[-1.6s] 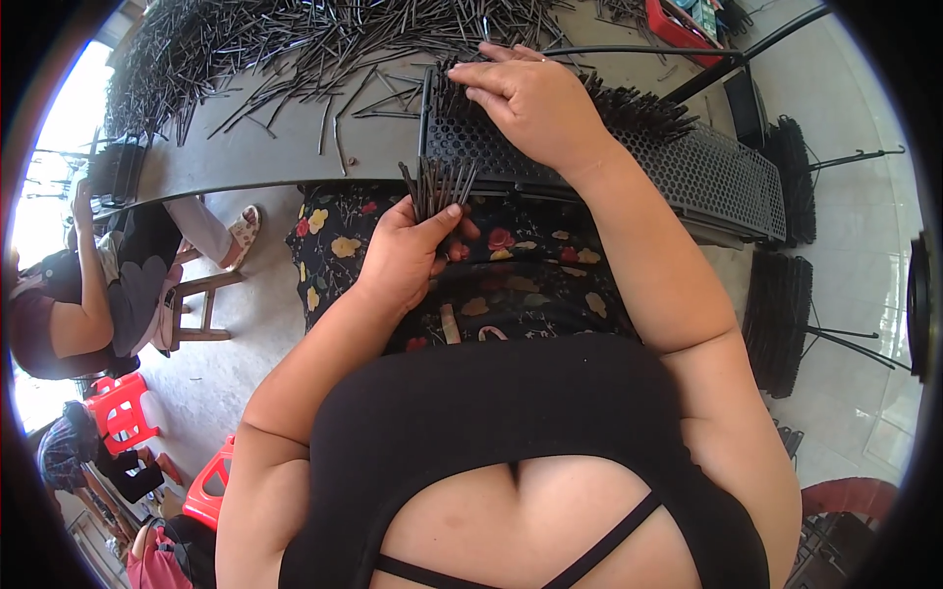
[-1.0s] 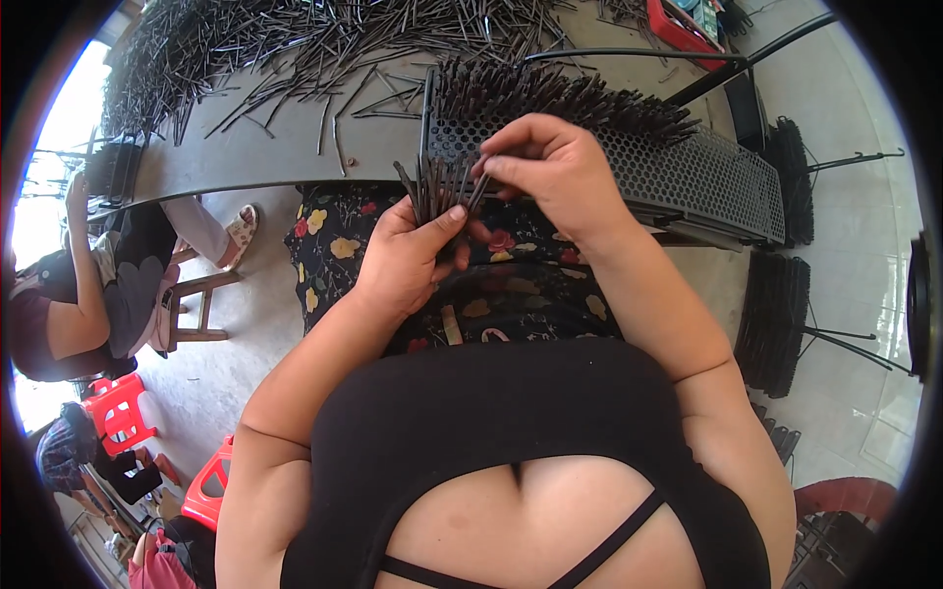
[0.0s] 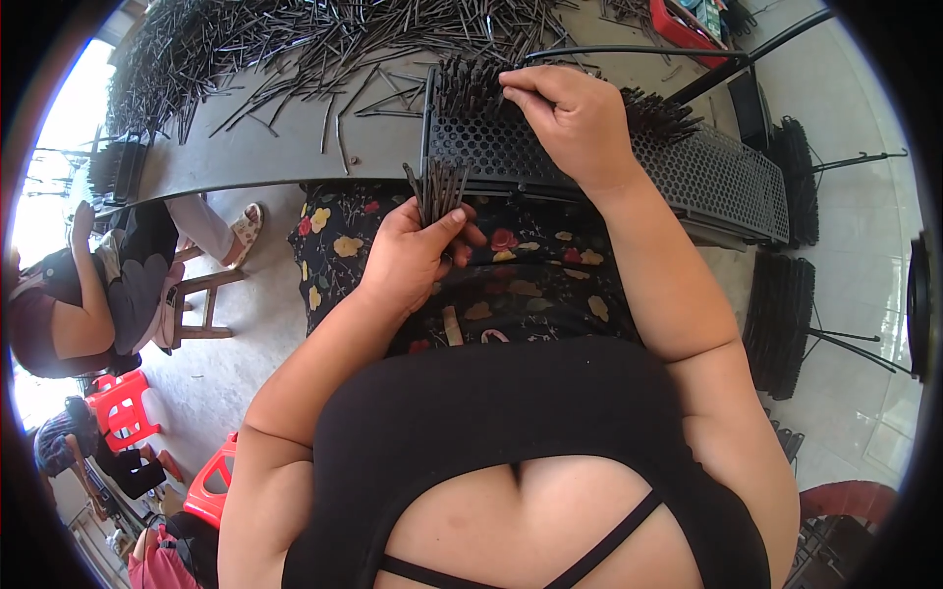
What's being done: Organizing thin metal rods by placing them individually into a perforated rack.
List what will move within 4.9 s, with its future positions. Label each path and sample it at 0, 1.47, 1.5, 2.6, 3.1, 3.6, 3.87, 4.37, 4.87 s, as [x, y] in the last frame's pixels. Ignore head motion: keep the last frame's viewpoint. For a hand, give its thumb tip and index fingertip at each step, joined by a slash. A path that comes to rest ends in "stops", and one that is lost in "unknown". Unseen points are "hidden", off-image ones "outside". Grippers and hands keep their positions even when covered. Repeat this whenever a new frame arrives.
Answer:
bundle of thin metal rods: [439, 193] [454, 187] [456, 186] [458, 185] [455, 185] [468, 183] [463, 191] stops
thin dark metal rod: hidden [568, 110] [565, 110] [528, 107] [525, 91] hidden hidden hidden hidden
thin dark metal rod: hidden hidden hidden hidden hidden [506, 187] [531, 163] [604, 115] [571, 117]
left hand: [460, 209]/[468, 212] [479, 204]/[487, 202] [480, 203]/[489, 201] [478, 207]/[492, 202] [471, 198]/[484, 203] [482, 201]/[497, 202] [489, 207]/[502, 208] [482, 210]/[493, 210] unknown
right hand: [512, 93]/[510, 83] [592, 102]/[595, 93] [590, 103]/[593, 93] [539, 108]/[536, 96] [537, 94]/[532, 81] [515, 172]/[513, 135] [567, 134]/[565, 119] [630, 111]/[633, 99] [580, 121]/[579, 105]

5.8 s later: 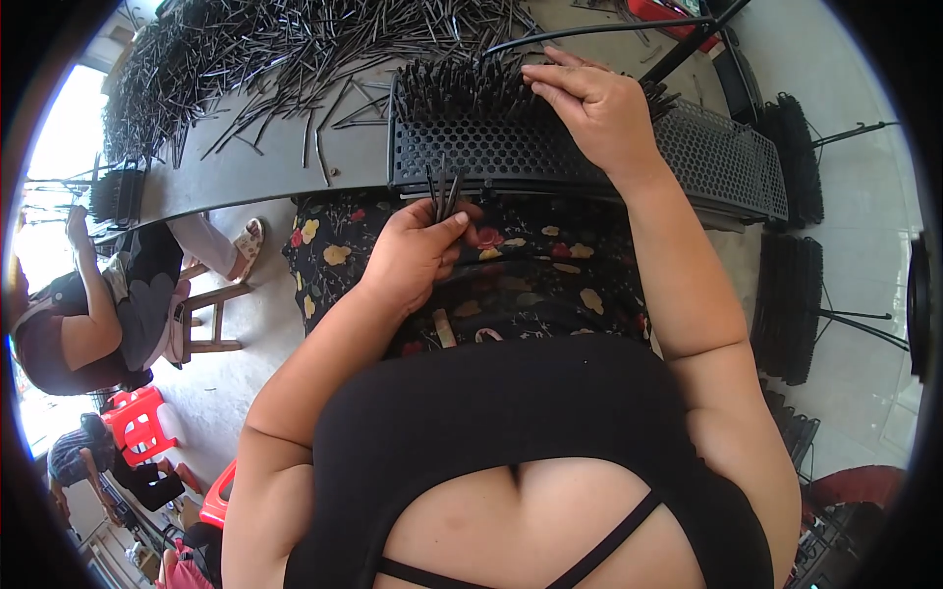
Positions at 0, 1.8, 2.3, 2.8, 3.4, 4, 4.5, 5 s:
bundle of thin metal rods: [445, 194] [476, 199] [464, 206] [442, 199] [435, 195] [417, 178] [444, 98] [433, 103]
thin dark metal rod: hidden hidden [447, 186] [420, 113] [403, 105] hidden hidden hidden
left hand: [462, 216]/[473, 213] [477, 215]/[491, 215] [456, 223]/[471, 216] [439, 223]/[455, 222] [435, 218]/[449, 218] [423, 206]/[445, 198] [431, 217]/[435, 202] [433, 221]/[435, 203]
right hand: [539, 86]/[531, 71] [507, 165]/[506, 136] [458, 147]/[455, 133] [440, 109]/[436, 93] [408, 99]/[405, 85] [413, 160]/[401, 122] [466, 82]/[465, 63] [444, 95]/[439, 78]

